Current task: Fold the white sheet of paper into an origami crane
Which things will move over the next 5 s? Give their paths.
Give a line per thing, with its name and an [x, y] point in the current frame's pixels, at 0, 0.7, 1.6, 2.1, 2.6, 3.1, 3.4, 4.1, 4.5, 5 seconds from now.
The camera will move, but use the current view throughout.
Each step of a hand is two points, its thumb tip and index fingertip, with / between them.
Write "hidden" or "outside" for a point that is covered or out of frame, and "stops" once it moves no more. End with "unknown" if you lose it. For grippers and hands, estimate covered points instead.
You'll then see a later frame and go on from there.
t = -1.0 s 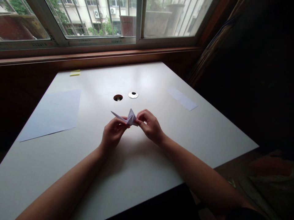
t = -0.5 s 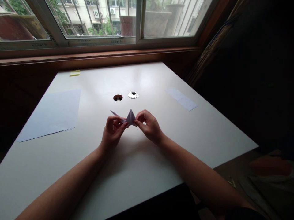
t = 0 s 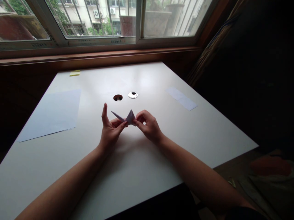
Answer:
left hand: [128, 123]/[105, 105] [127, 122]/[119, 109] [127, 123]/[127, 120] [127, 122]/[128, 119] [127, 122]/[128, 119] [126, 122]/[127, 120] stops
right hand: [134, 121]/[137, 121] [132, 125]/[135, 114] [134, 122]/[134, 122] [136, 120]/[133, 114] [134, 120]/[135, 120] [136, 120]/[137, 121] [137, 120]/[138, 122] [132, 124]/[135, 113] [132, 126]/[132, 117] [132, 126]/[132, 116]

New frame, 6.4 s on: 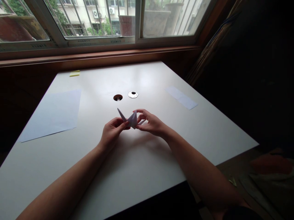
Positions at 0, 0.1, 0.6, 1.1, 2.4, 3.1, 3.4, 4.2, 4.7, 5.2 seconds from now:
white origami paper crane: [132, 120] [132, 120] [126, 115] [127, 115] [130, 117] [131, 116] [129, 122] [128, 121] [132, 113] [132, 113]
left hand: [128, 123]/[128, 122] [128, 123]/[128, 122] [121, 118]/[121, 117] [122, 118]/[121, 118] [128, 123]/[126, 120] [126, 121]/[127, 119] [126, 121]/[127, 118] [123, 119]/[123, 118] [126, 124]/[125, 120] [127, 124]/[127, 120]
right hand: [136, 127]/[133, 113] [137, 127]/[134, 112] [141, 115]/[140, 108] [140, 115]/[139, 117] [135, 123]/[136, 114] [137, 120]/[139, 113] [135, 124]/[136, 115] [135, 124]/[135, 115] [138, 116]/[140, 109] [137, 118]/[140, 109]

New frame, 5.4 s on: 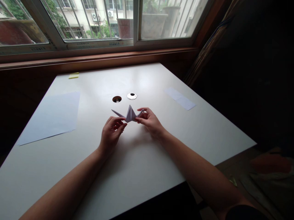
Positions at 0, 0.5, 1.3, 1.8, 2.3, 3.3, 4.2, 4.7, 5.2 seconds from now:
white origami paper crane: [130, 115] [129, 117] [130, 116] [128, 119] [129, 117] [130, 125] [128, 118] [129, 118] [130, 121]
left hand: [126, 124]/[125, 120] [125, 124]/[125, 124] [127, 125]/[124, 120] [126, 124]/[125, 127] [126, 123]/[126, 119] [128, 126]/[132, 120] [124, 122]/[122, 118] [124, 122]/[121, 118] [128, 125]/[124, 121]
right hand: [136, 119]/[138, 111] [135, 121]/[137, 111] [136, 120]/[139, 109] [135, 123]/[139, 108] [134, 121]/[139, 107] [135, 124]/[135, 105] [138, 118]/[137, 117] [138, 119]/[133, 118] [131, 124]/[129, 121]

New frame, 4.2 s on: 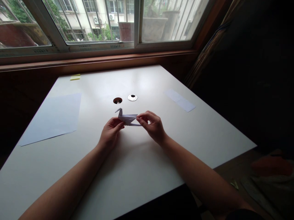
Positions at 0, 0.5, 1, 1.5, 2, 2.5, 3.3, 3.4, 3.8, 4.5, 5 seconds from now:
white origami paper crane: [129, 119] [129, 119] [130, 122] [133, 123] [130, 123] [129, 120] [133, 119] [133, 119] [134, 120] [133, 123] [136, 116]
left hand: [124, 123]/[122, 119] [124, 123]/[121, 119] [128, 126]/[125, 122] [129, 130]/[128, 120] [128, 127]/[127, 124] [124, 123]/[123, 121] [122, 123]/[122, 118] [118, 120]/[121, 118] [122, 122]/[122, 120] [121, 124]/[119, 124] [119, 120]/[118, 116]
right hand: [139, 120]/[138, 119] [138, 121]/[134, 119] [132, 126]/[129, 122] [134, 125]/[132, 124] [136, 124]/[133, 120] [142, 116]/[145, 105] [138, 120]/[137, 118] [137, 120]/[137, 118] [137, 120]/[137, 119] [136, 123]/[136, 120] [139, 117]/[140, 115]

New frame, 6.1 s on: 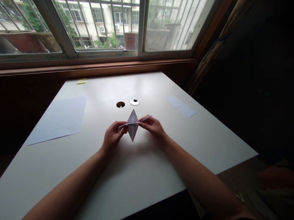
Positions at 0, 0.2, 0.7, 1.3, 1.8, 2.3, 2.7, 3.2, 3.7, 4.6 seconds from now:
white origami paper crane: [133, 124] [132, 124] [134, 124] [134, 126] [133, 129] [135, 125] [136, 123] [134, 127] [131, 124] [139, 116]
left hand: [128, 127]/[128, 124] [128, 128]/[127, 123] [129, 129]/[128, 123] [129, 130]/[128, 123] [129, 131]/[130, 128] [128, 128]/[128, 125] [127, 127]/[128, 123] [129, 129]/[129, 128] [126, 126]/[126, 125] [123, 125]/[121, 118]
right hand: [140, 124]/[139, 122] [138, 127]/[138, 123] [139, 127]/[138, 124] [139, 129]/[137, 125] [137, 131]/[136, 127] [139, 125]/[139, 123] [141, 123]/[141, 122] [138, 126]/[137, 123] [138, 127]/[137, 120] [145, 117]/[145, 117]

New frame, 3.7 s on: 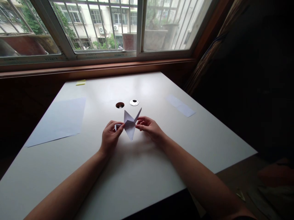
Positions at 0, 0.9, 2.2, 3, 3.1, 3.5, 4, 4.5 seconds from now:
white origami paper crane: [130, 125] [138, 116] [134, 122] [132, 126] [133, 125] [135, 123] [134, 125] [133, 126]
left hand: [124, 126]/[125, 125] [122, 125]/[120, 119] [125, 126]/[124, 121] [128, 128]/[128, 127] [127, 128]/[126, 124] [122, 126]/[121, 121] [122, 125]/[123, 121] [122, 125]/[122, 126]
right hand: [137, 127]/[136, 120] [143, 118]/[144, 117] [139, 123]/[139, 121] [137, 126]/[137, 125] [137, 125]/[137, 124] [139, 123]/[139, 121] [139, 126]/[139, 125] [138, 127]/[139, 126]

